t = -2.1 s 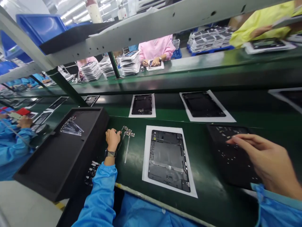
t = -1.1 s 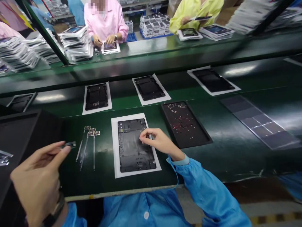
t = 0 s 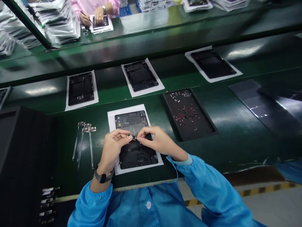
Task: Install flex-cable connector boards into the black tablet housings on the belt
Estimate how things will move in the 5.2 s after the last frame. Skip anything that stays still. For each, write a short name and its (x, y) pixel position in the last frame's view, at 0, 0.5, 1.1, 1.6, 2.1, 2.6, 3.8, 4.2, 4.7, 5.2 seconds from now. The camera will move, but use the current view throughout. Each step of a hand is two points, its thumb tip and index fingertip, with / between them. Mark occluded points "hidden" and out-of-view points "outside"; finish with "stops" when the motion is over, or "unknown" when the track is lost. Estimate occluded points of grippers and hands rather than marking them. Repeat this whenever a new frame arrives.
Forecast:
connector board with flex cable: (133, 137) (134, 136) (135, 138) (135, 139) (118, 134) (103, 140) (142, 155) (142, 155) (143, 156) (144, 158)
left hand: (133, 137)/(130, 134) (134, 136)/(131, 133) (135, 138)/(132, 135) (136, 139)/(131, 136) (120, 135)/(115, 131) (107, 141)/(102, 133) (142, 155)/(138, 152) (143, 154)/(138, 153) (143, 155)/(137, 153) (145, 157)/(139, 156)
right hand: (138, 138)/(138, 141) (138, 138)/(137, 140) (138, 139)/(138, 142) (137, 141)/(138, 142) (155, 136)/(155, 138) (146, 147)/(144, 148) (144, 156)/(145, 159) stops

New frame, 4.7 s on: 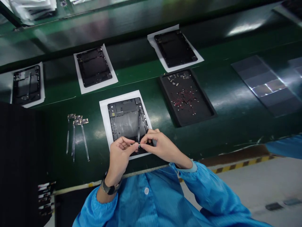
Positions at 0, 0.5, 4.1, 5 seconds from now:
connector board with flex cable: hidden hidden (60, 125) (47, 143)
left hand: (139, 143)/(134, 143) (141, 145)/(135, 145) (50, 133)/(51, 129) (48, 145)/(39, 137)
right hand: (140, 144)/(141, 147) (140, 146)/(142, 148) (187, 93)/(189, 91) (185, 93)/(182, 92)

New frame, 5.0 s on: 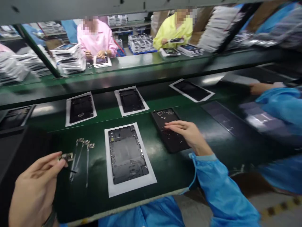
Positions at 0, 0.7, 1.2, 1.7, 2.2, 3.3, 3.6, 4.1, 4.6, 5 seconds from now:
connector board with flex cable: (67, 157) (131, 147) (132, 150) stops
left hand: (69, 158)/(63, 151) (131, 146)/(128, 143) (132, 149)/(130, 146) (133, 150)/(131, 148) stops
right hand: (170, 127)/(170, 125) (133, 150)/(135, 153) (135, 152)/(135, 154) stops

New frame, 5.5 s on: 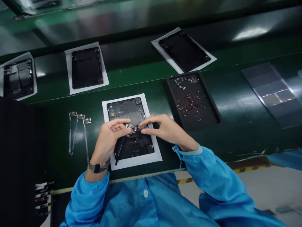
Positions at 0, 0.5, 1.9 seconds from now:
connector board with flex cable: (132, 129) (87, 138) (136, 145)
left hand: (132, 129)/(130, 122) (89, 140)/(84, 133) (136, 144)/(132, 141)
right hand: (141, 131)/(139, 129) (136, 140)/(138, 145) (140, 147)/(141, 149)

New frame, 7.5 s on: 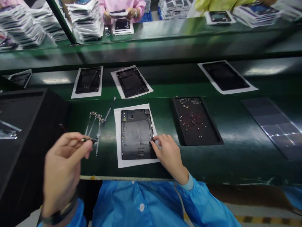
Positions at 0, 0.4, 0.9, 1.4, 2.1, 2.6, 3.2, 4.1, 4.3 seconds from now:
connector board with flex cable: (91, 141) (120, 138) (129, 136) (131, 136) (143, 148) (144, 149) (144, 149) (145, 152) (146, 153)
left hand: (90, 142)/(84, 138) (121, 138)/(115, 136) (131, 136)/(125, 135) (132, 136)/(127, 134) (144, 146)/(140, 144) (145, 148)/(141, 146) (145, 147)/(141, 147) (146, 151)/(143, 149) (146, 152)/(143, 151)
right hand: (153, 141)/(153, 142) (153, 139)/(153, 142) (152, 141)/(153, 142) (150, 144)/(148, 149) (146, 149)/(146, 153) (147, 150)/(144, 154) (148, 149)/(146, 154) (147, 152)/(146, 155) (148, 154)/(146, 158)

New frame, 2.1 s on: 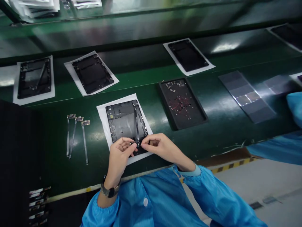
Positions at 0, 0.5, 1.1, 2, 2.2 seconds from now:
left hand: (137, 142)/(134, 141) (140, 144)/(135, 143) (139, 144)/(135, 143) (141, 147)/(137, 146) (141, 148)/(138, 147)

